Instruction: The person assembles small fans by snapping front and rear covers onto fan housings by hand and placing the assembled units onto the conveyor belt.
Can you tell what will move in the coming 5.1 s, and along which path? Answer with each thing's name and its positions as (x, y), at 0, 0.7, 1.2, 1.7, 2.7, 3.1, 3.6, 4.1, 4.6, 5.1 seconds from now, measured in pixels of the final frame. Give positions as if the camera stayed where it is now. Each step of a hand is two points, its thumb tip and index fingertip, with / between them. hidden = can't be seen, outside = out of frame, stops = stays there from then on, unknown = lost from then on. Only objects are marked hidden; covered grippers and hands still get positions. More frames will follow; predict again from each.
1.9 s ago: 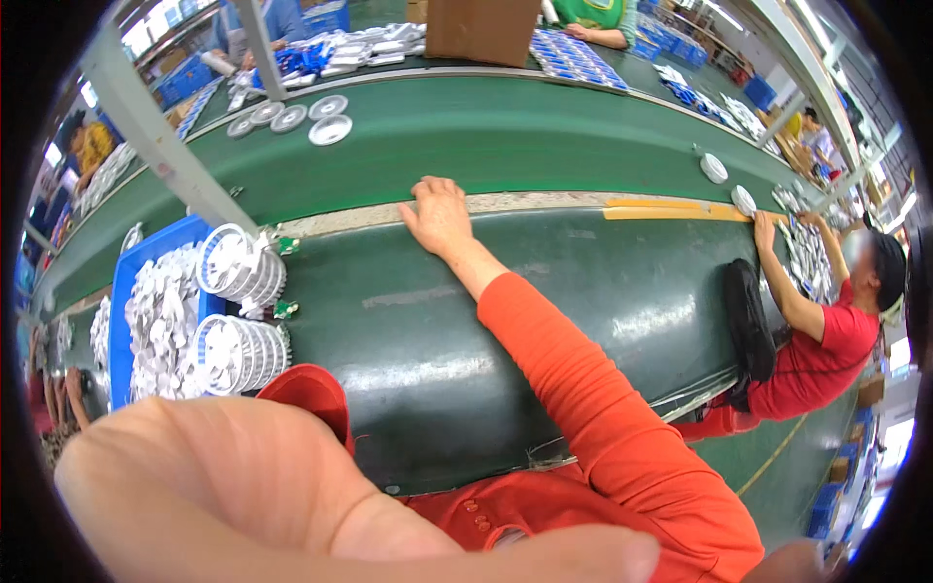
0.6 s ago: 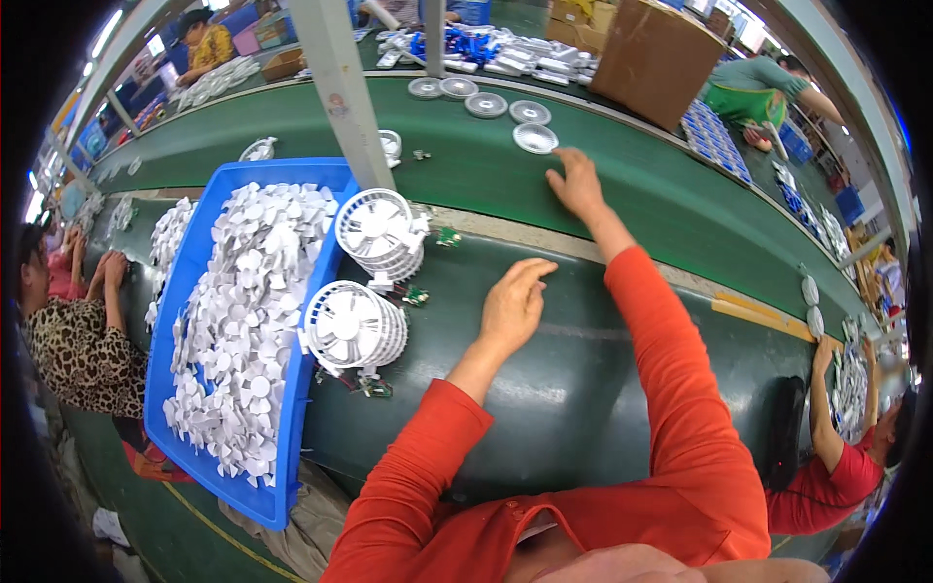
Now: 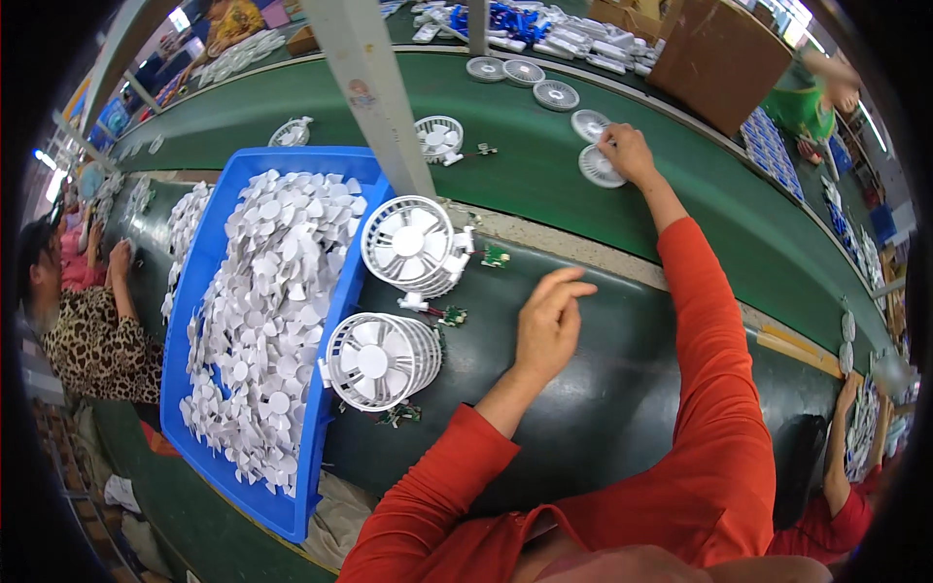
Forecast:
round white fan grille cover: (601, 166) (607, 387) stops
round white fan grille cover: (590, 125) (545, 257) (548, 262) (615, 329) stops
round white fan grille cover: (555, 95) (587, 103) (627, 237) (644, 293) (661, 378) stops
round white fan grille cover: (523, 71) (536, 74) (577, 190) (575, 260) (677, 344) stops
round white fan grille cover: (487, 69) (487, 69) (487, 69) (540, 76) (720, 233) (710, 243) (749, 283) (716, 271) (704, 324) (715, 317)
white fan housing with circuit board: (437, 140) (437, 140) (437, 140) (437, 140) (437, 140) (548, 167) (615, 234) (620, 252) (653, 287) (692, 301)
left hand: (567, 302)/(586, 288) (551, 310)/(556, 284) (553, 297)/(542, 263) (573, 305)/(574, 281) (590, 268)/(599, 253) (545, 154)/(547, 130) (586, 208)/(579, 205) (574, 218)/(583, 212) (597, 227)/(628, 232) (601, 232)/(619, 218)
right hand: (597, 146)/(601, 140) (517, 93)/(529, 68) (583, 217)/(577, 184) (536, 96)/(539, 74) (718, 219)/(717, 225) (707, 228)/(705, 224) (715, 220)/(702, 222) (690, 231)/(685, 210) (610, 290)/(631, 233) (633, 305)/(651, 223)

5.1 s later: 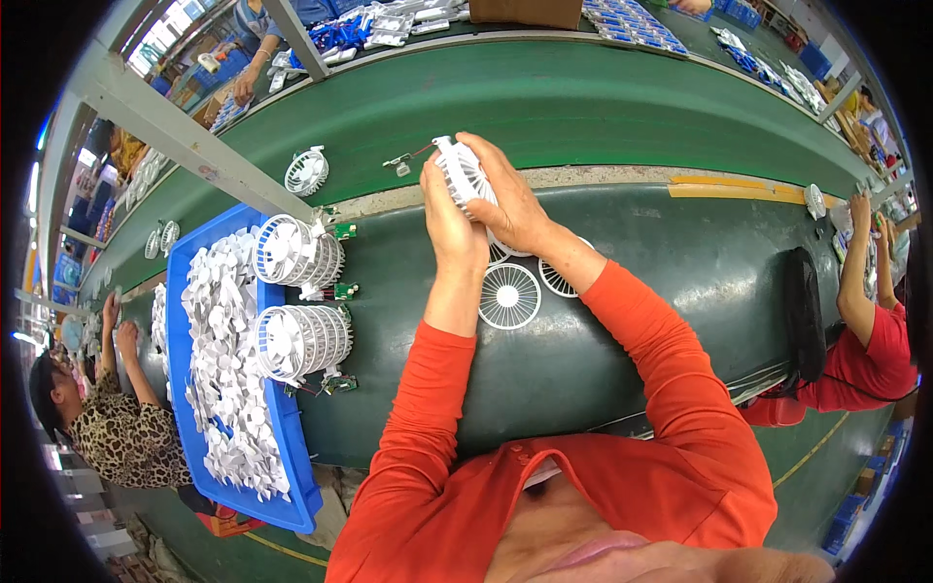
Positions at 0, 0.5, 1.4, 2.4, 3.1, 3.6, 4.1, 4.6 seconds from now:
round white fan grille cover: (496, 252) (496, 252) (496, 252) (496, 252) (496, 252) (476, 229) (507, 159) (493, 165)
round white fan grille cover: (515, 245) (515, 245) (515, 213) (500, 157) (665, 116) stops
round white fan grille cover: (469, 176) (467, 166) (672, 136) stops
white fan housing with circuit board: (458, 176) (459, 166) (671, 138) stops
white fan housing with circuit board: (306, 172) (306, 172) (391, 160) (487, 157) (665, 118) stops
white fan housing with circuit board: (281, 249) (281, 249) (281, 249) (281, 249) (281, 249) (300, 240) (405, 174) (481, 188)
left hand: (421, 167)/(445, 147) (465, 173)/(436, 147) (365, 157)/(358, 161) (458, 162)/(459, 143) (406, 165)/(384, 137) (278, 225)/(283, 207) (371, 169)/(368, 155) (425, 162)/(478, 144)
right hand: (461, 210)/(464, 136) (476, 150)/(445, 150) (507, 249)/(485, 191) (487, 174)/(479, 137) (483, 233)/(467, 185) (483, 251)/(457, 205) (503, 145)/(477, 127) (486, 168)/(505, 99)

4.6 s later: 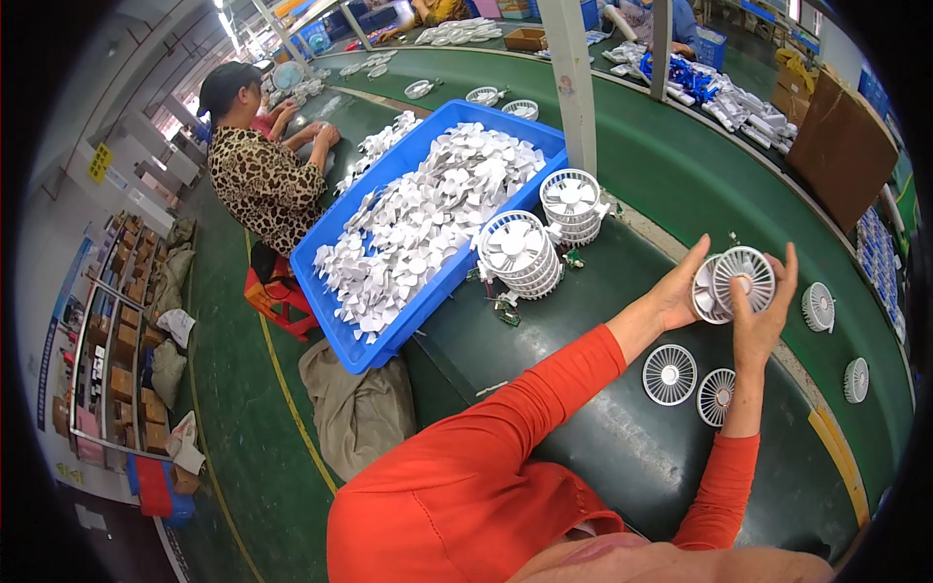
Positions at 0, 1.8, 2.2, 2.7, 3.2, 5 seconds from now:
round white fan grille cover: (744, 281) (803, 283) stops
round white fan grille cover: (720, 398) (720, 394) (739, 353) (729, 317) (732, 318) (797, 333)
white fan housing with circuit board: (719, 289) (801, 285) stops
white fan housing with circuit board: (520, 111) (520, 111) (520, 111) (520, 111) (617, 150) (825, 355)
left hand: (705, 237)/(742, 259) (685, 263)/(686, 243) (686, 265)/(687, 245) (684, 208)/(683, 191) (616, 161)/(610, 142) (737, 260)/(745, 255)
right hand: (737, 279)/(782, 247) (697, 402)/(719, 346) (720, 372)/(745, 325) (704, 322)/(731, 292) (702, 324)/(729, 294) (734, 298)/(764, 268)

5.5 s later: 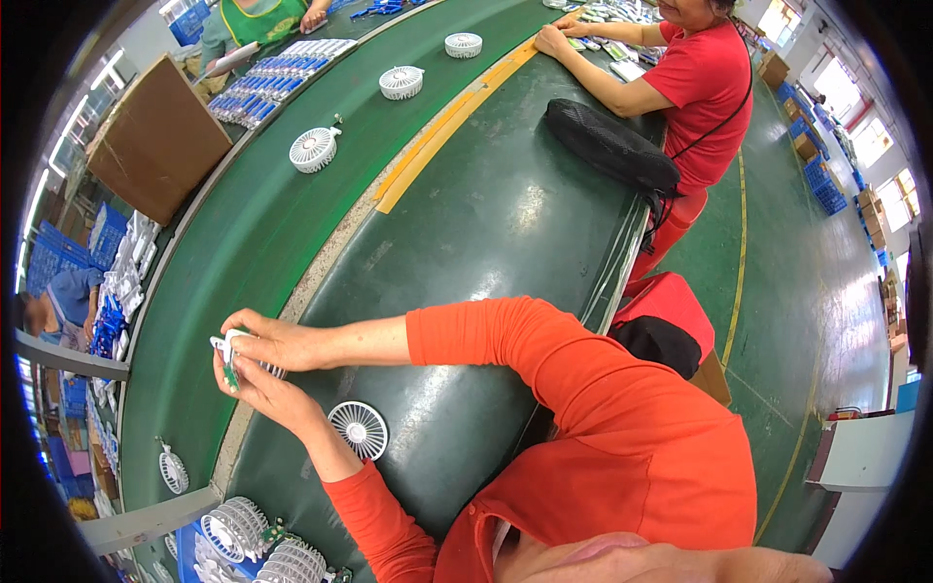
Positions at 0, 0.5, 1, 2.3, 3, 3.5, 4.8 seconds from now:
round white fan grille cover: (356, 431) (356, 431) (355, 414) (325, 335) (267, 343) (246, 339) (347, 122)
round white fan grille cover: (251, 354) (235, 240) stops
white fan housing with circuit board: (239, 359) (235, 246) stops
white fan housing with circuit board: (173, 469) (173, 469) (173, 469) (222, 335) (271, 329) (251, 337) (348, 126)
left hand: (234, 359)/(218, 350) (250, 363)/(234, 354) (250, 358)/(237, 348) (189, 367)/(189, 372) (206, 394)/(212, 362) (224, 399)/(196, 394) (266, 346)/(262, 342)
right hand: (232, 343)/(225, 333) (301, 340)/(282, 321) (383, 435)/(340, 424) (326, 381)/(279, 361) (266, 430)/(208, 383) (226, 384)/(203, 366) (271, 291)/(270, 286)

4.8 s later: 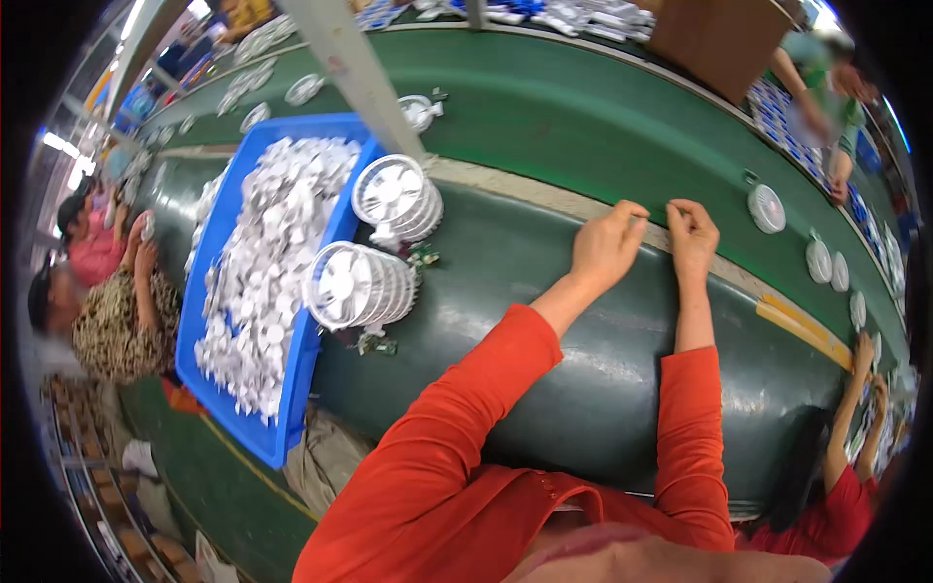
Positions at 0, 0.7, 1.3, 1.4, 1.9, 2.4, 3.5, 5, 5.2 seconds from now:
left hand: (639, 222)/(637, 214) (630, 225)/(629, 215) (621, 221)/(621, 205) (620, 219)/(620, 206) (627, 224)/(627, 210) (643, 233)/(641, 218) (643, 234)/(640, 219) (632, 230)/(632, 218) (631, 230)/(632, 218)
right hand: (668, 208)/(671, 205) (658, 203)/(663, 200) (651, 201)/(654, 197) (649, 202)/(653, 199) (653, 206)/(656, 204) (666, 206)/(668, 202) (661, 206)/(670, 205) (651, 203)/(658, 204) (650, 202)/(657, 204)

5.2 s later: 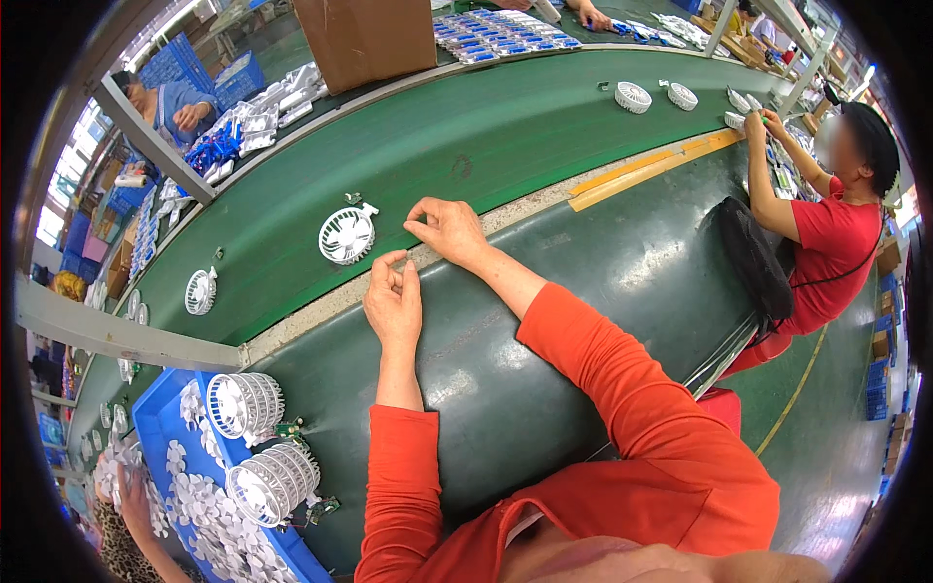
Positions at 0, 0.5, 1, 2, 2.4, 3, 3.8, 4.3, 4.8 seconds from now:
white fan housing with circuit board: (347, 235) (347, 235) (347, 235) (397, 201) (289, 284) (281, 311) (361, 323) (362, 325) (384, 332)
white fan housing with circuit board: (201, 290) (201, 290) (201, 290) (201, 290) (201, 290) (201, 290) (201, 290) (201, 290) (300, 258)
round white fan grille cover: hidden hidden hidden hidden hidden hidden (289, 215) (253, 256) (275, 281)
left hand: (408, 267)/(400, 257) (403, 266)/(396, 256) (399, 269)/(393, 260) (363, 207)/(362, 208) (277, 296)/(281, 286) (285, 311)/(283, 292) (341, 342)/(333, 325) (316, 346)/(334, 317) (340, 342)/(364, 316)
right hand: (406, 227)/(414, 220) (401, 226)/(407, 221) (398, 230)/(406, 225) (422, 196)/(429, 204) (392, 207)/(400, 211) (400, 212)/(407, 214) (301, 236)/(280, 197) (269, 280)/(242, 249) (290, 310)/(260, 271)

